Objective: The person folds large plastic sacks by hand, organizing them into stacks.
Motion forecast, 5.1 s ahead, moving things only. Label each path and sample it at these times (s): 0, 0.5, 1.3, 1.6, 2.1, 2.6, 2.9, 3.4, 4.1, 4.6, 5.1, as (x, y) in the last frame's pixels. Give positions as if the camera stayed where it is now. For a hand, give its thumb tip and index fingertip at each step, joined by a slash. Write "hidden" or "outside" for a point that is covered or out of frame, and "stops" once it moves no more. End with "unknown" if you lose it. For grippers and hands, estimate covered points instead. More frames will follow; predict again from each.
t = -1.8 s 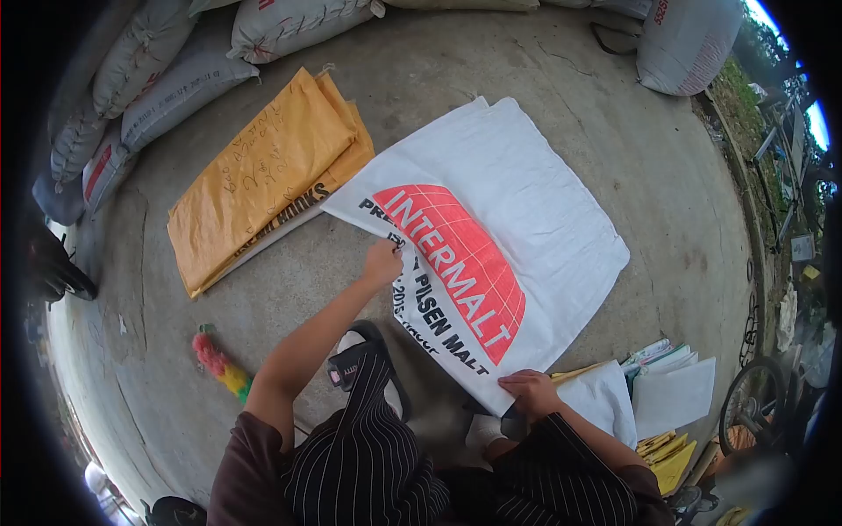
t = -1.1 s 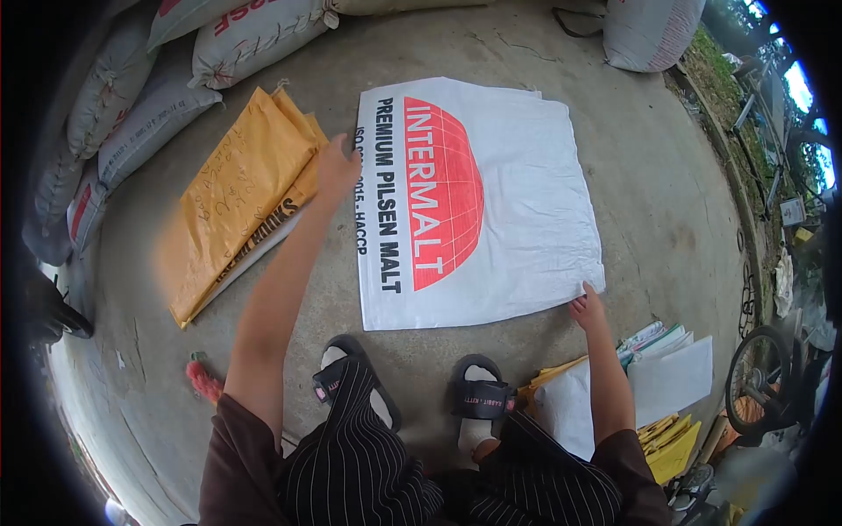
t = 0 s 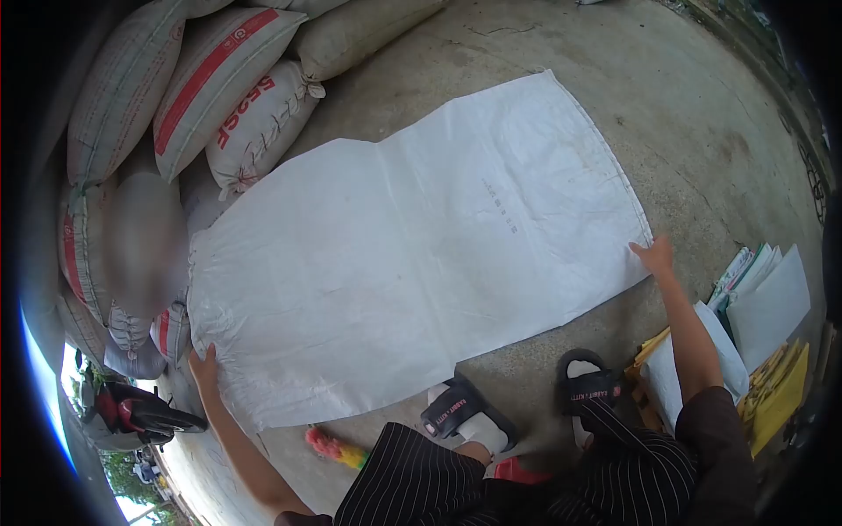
white woven Intermalt sack: (414, 256) (425, 258) (452, 263) (444, 266) (502, 236) (512, 229) (515, 231) (514, 230) (518, 247) (502, 279) (500, 284)
left hand: (211, 345)/(204, 340) (238, 372)/(233, 369) (289, 342)/(296, 326) (291, 311)/(288, 283) (509, 218)/(480, 202) (439, 334)/(432, 311) (445, 340)/(459, 316) (447, 327)/(453, 307) (408, 332)/(404, 335) (411, 364)/(404, 368) (406, 316)/(381, 296)
right hand: (632, 248)/(656, 238) (640, 250)/(652, 247) (577, 290)/(578, 277) (548, 311)/(551, 289) (582, 226)/(579, 232) (604, 257)/(605, 245) (659, 233)/(641, 213) (647, 237)/(629, 225) (641, 280)/(641, 290) (623, 310)/(628, 311) (601, 287)/(615, 254)

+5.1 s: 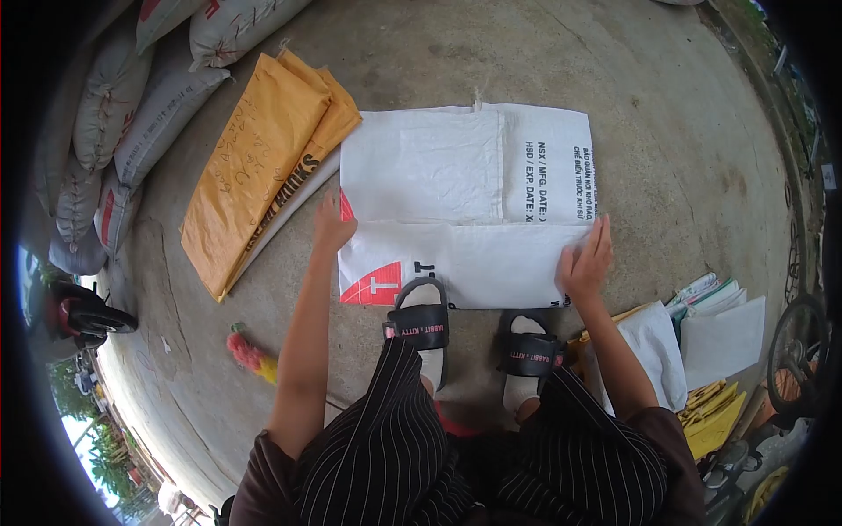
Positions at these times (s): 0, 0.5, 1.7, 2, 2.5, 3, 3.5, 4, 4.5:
white woven Intermalt sack: (467, 210) (469, 211) (459, 271) (455, 271) (468, 264) (474, 250) (493, 241) (497, 234) (501, 230)
left hand: (355, 222)/(332, 195) (359, 191)/(356, 178) (317, 243)/(330, 239) (326, 245)/(327, 249) (350, 238)/(345, 232) (353, 214)/(348, 199) (487, 237)/(480, 204) (498, 224)/(483, 191) (520, 225)/(499, 190)
right hand: (572, 248)/(598, 220) (577, 225)/(594, 204) (602, 242)/(593, 240) (592, 250)/(586, 243) (578, 261)/(592, 248) (586, 255)/(589, 260) (620, 223)/(617, 227) (626, 214)/(627, 214) (618, 228)/(620, 230)

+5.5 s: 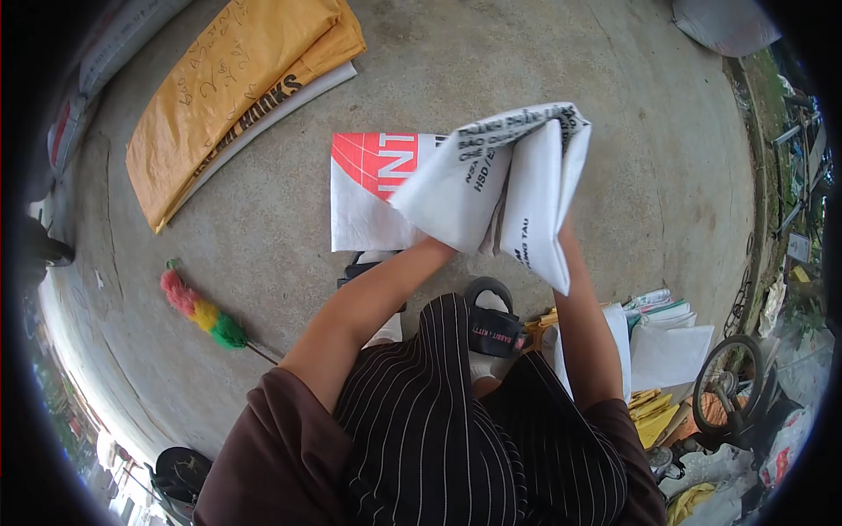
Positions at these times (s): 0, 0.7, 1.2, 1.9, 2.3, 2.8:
white woven Intermalt sack: (467, 191) (400, 167) (415, 185) (401, 181) (407, 178) (410, 177)
left hand: (481, 201)/(483, 172) (342, 166)/(321, 158) (372, 192)/(364, 198) (350, 231)/(359, 224) (377, 170)/(382, 135) (398, 178)/(396, 140)
right hand: (546, 161)/(521, 145) (413, 172)/(427, 130) (452, 268)/(470, 215) (387, 248)/(380, 195) (392, 232)/(385, 190) (421, 187)/(436, 145)

